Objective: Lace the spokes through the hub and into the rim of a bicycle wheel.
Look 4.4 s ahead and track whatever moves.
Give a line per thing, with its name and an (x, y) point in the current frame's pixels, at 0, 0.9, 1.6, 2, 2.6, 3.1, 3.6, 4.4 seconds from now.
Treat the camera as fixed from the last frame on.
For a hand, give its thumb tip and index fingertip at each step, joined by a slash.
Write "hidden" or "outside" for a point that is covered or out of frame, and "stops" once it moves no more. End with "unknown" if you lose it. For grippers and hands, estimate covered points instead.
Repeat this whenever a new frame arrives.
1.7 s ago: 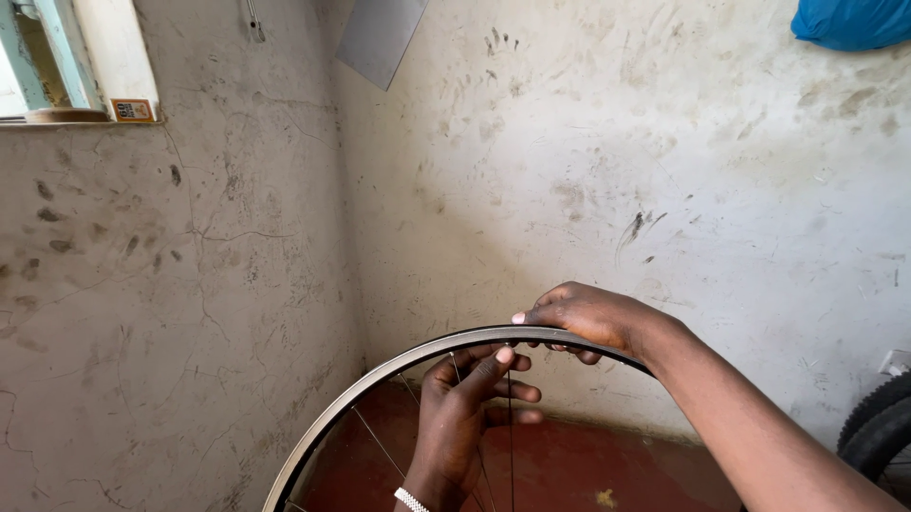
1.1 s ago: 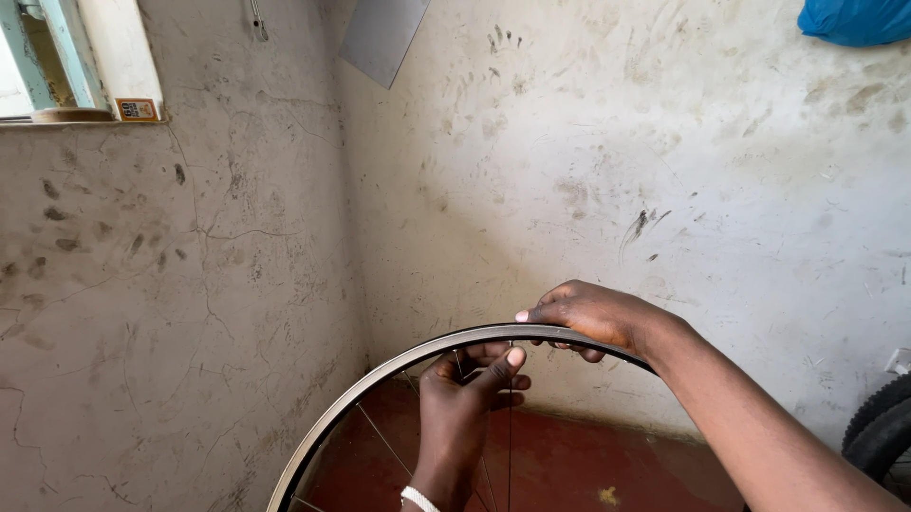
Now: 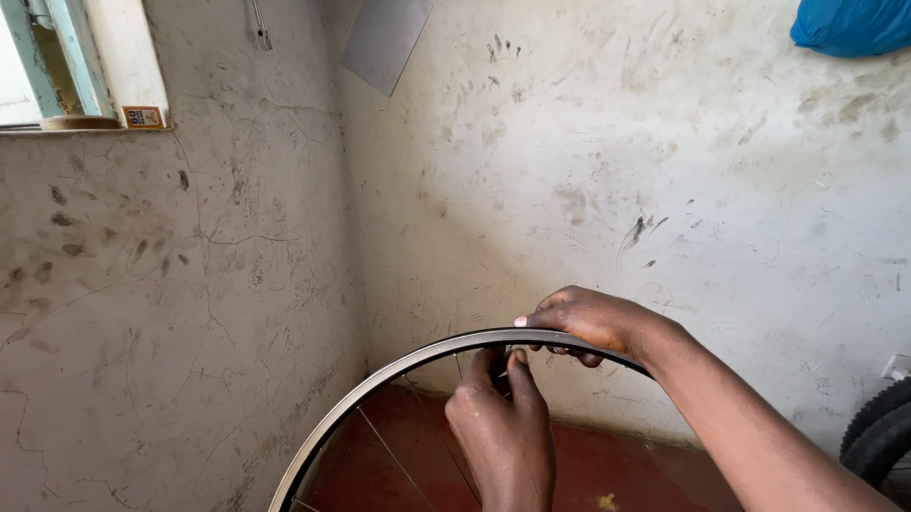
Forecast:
left hand: (511, 356)/(520, 347) (509, 358)/(531, 371) (511, 359)/(528, 362) (508, 357)/(520, 352) (517, 357)/(502, 369) (510, 362)/(513, 358) (506, 360)/(528, 371) (511, 362)/(519, 359)

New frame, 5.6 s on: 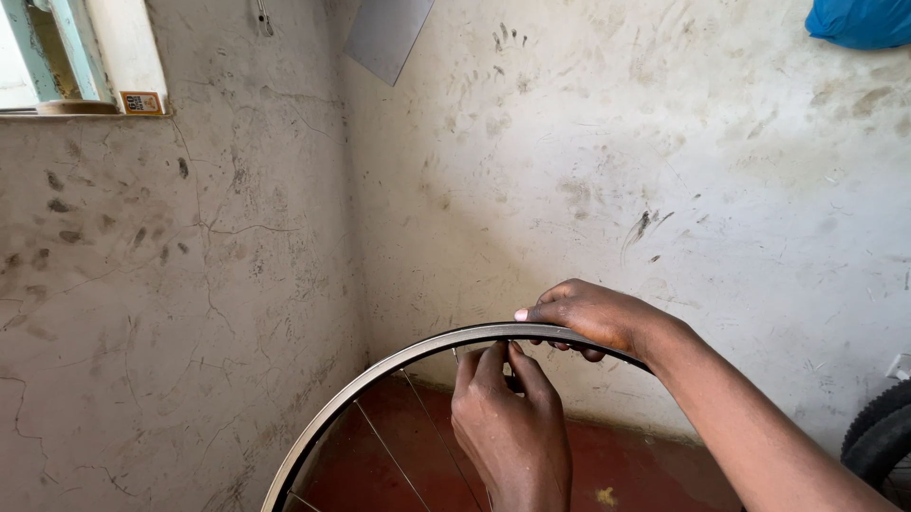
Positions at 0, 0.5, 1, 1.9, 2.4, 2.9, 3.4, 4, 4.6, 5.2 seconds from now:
bicycle wheel with silver rim and spokes: (477, 333) (481, 333) (482, 334) (540, 337) stops
left hand: (511, 352)/(525, 359) (518, 351)/(509, 348) (526, 347)/(518, 357) (527, 330)/(518, 341) (515, 326)/(516, 337) (514, 328)/(519, 338) stops
right hand: (513, 317)/(550, 339) (514, 315)/(541, 342) (516, 316)/(546, 345) (516, 374)/(526, 372) (517, 354)/(523, 349) (526, 355)/(513, 343) (534, 356)/(514, 354) stops

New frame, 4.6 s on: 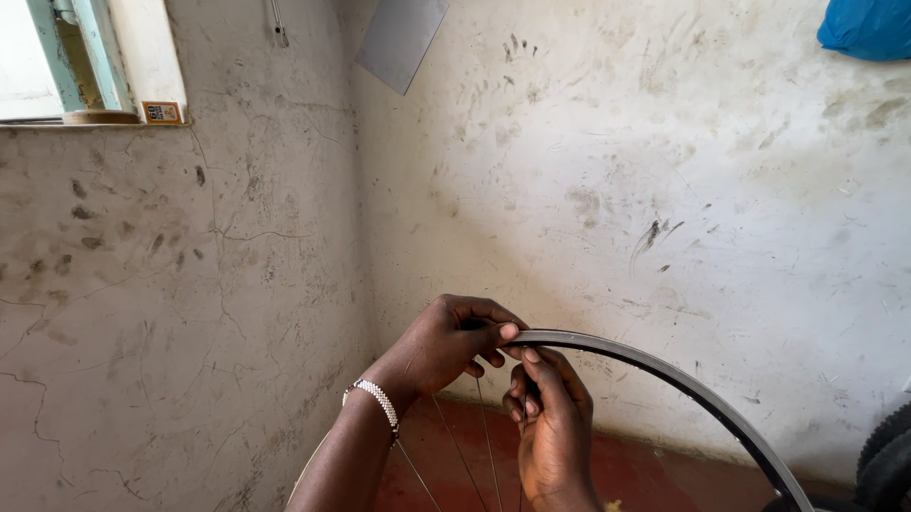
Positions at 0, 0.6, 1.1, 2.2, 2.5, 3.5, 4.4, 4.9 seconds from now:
left hand: (515, 329)/(522, 339) (515, 329)/(521, 340) (518, 329)/(521, 341) (518, 329)/(523, 342) (517, 331)/(523, 340) (528, 347)/(521, 337) (532, 350)/(501, 326) (534, 351)/(503, 326)
right hand: (532, 355)/(512, 354) (530, 356)/(518, 357) (524, 357)/(526, 361) (536, 354)/(513, 361) (523, 356)/(509, 350) (559, 256)/(559, 253) (532, 327)/(522, 333) (543, 326)/(531, 333)

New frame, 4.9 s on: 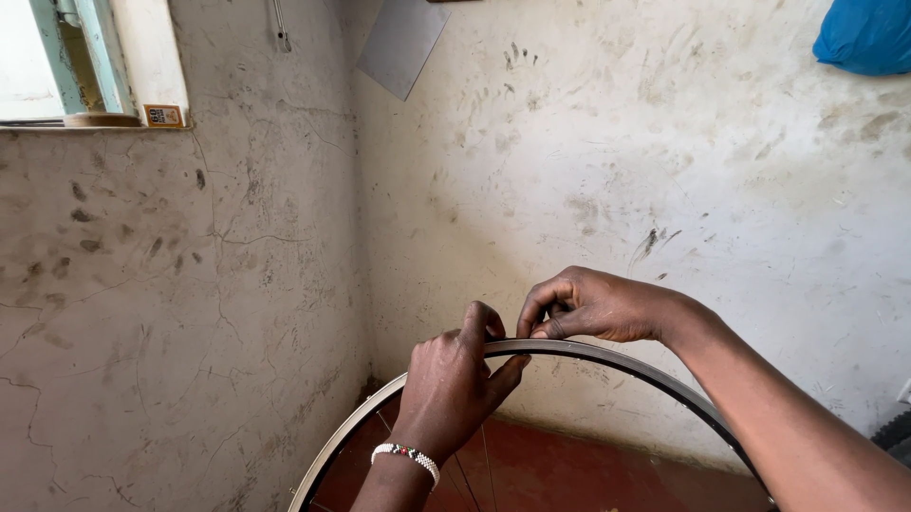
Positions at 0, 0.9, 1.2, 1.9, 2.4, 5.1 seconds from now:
bicycle wheel with silver rim and spokes: (538, 347) (524, 355) (507, 361) (531, 350) (537, 346) (530, 342)
left hand: (523, 363)/(492, 336) (435, 413)/(423, 389) (425, 400)/(443, 367) (548, 362)/(532, 351) (535, 340)/(542, 337) unknown
right hand: (531, 338)/(520, 344) (582, 316)/(558, 317) (605, 326)/(591, 334) (664, 339)/(662, 377) (631, 368)/(609, 404) (598, 366)/(585, 367)

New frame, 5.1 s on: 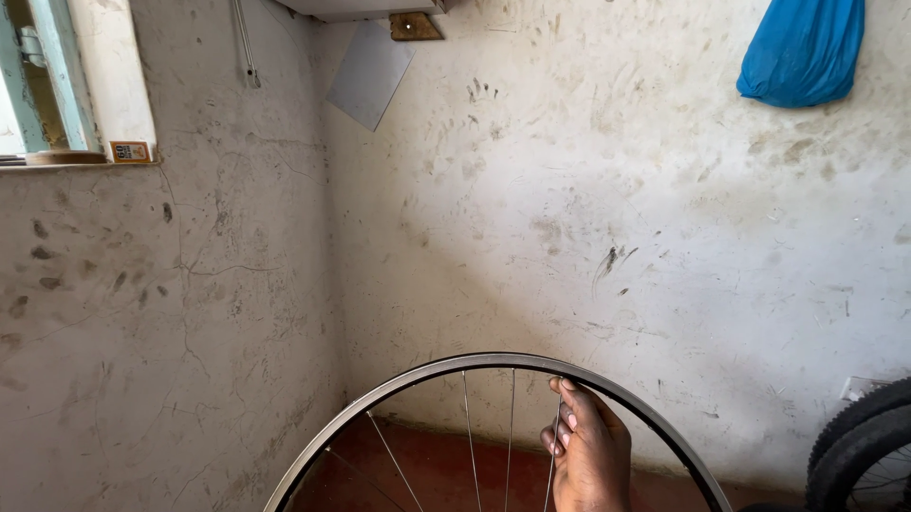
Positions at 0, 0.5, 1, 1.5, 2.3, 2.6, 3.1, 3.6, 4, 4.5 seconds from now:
right hand: (563, 382)/(551, 383) (552, 375)/(574, 407) (559, 374)/(546, 370) (544, 370)/(561, 387) (551, 373)/(556, 378) (552, 373)/(546, 375) (550, 379)/(570, 414) (562, 377)/(559, 384) (550, 378)/(561, 386) (558, 378)/(555, 376)

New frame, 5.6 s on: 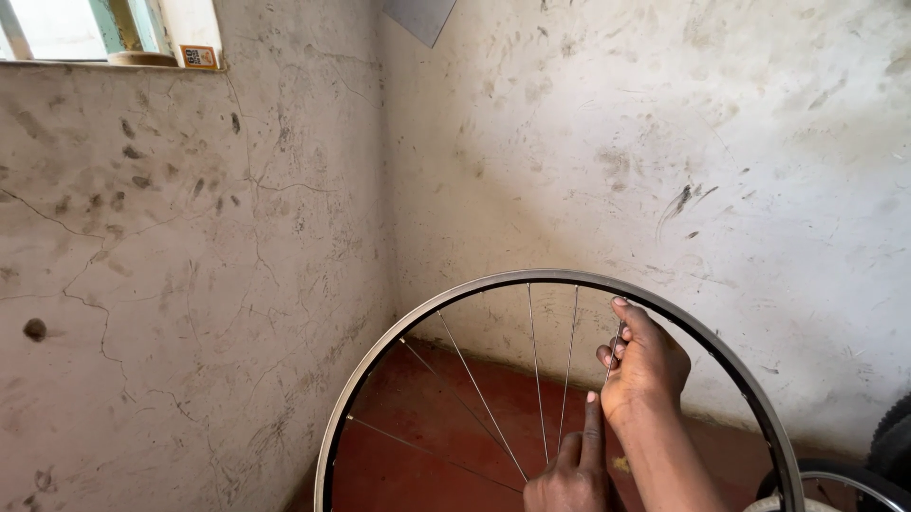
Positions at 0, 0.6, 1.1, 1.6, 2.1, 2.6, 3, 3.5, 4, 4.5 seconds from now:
bicycle wheel with silver rim and spokes: (552, 277) (553, 272) (554, 277) (565, 276) (582, 256) (580, 237) (563, 256) stops
left hand: (595, 458)/(586, 391) (592, 454)/(590, 393) (600, 434)/(590, 426) (627, 306)/(644, 325) (628, 291)/(641, 307) (635, 261)/(653, 276) (606, 282)/(642, 294) (614, 289)/(627, 290) (616, 291)/(623, 297) (615, 293)/(643, 302)
right hand: (614, 301)/(626, 317) (631, 304)/(628, 304) (632, 319)/(617, 329) (625, 356)/(616, 375) (695, 317)/(655, 371) (649, 203)/(703, 239) (598, 230)/(638, 285) (596, 236)/(643, 280) (607, 240)/(639, 295) (609, 236)/(659, 277)

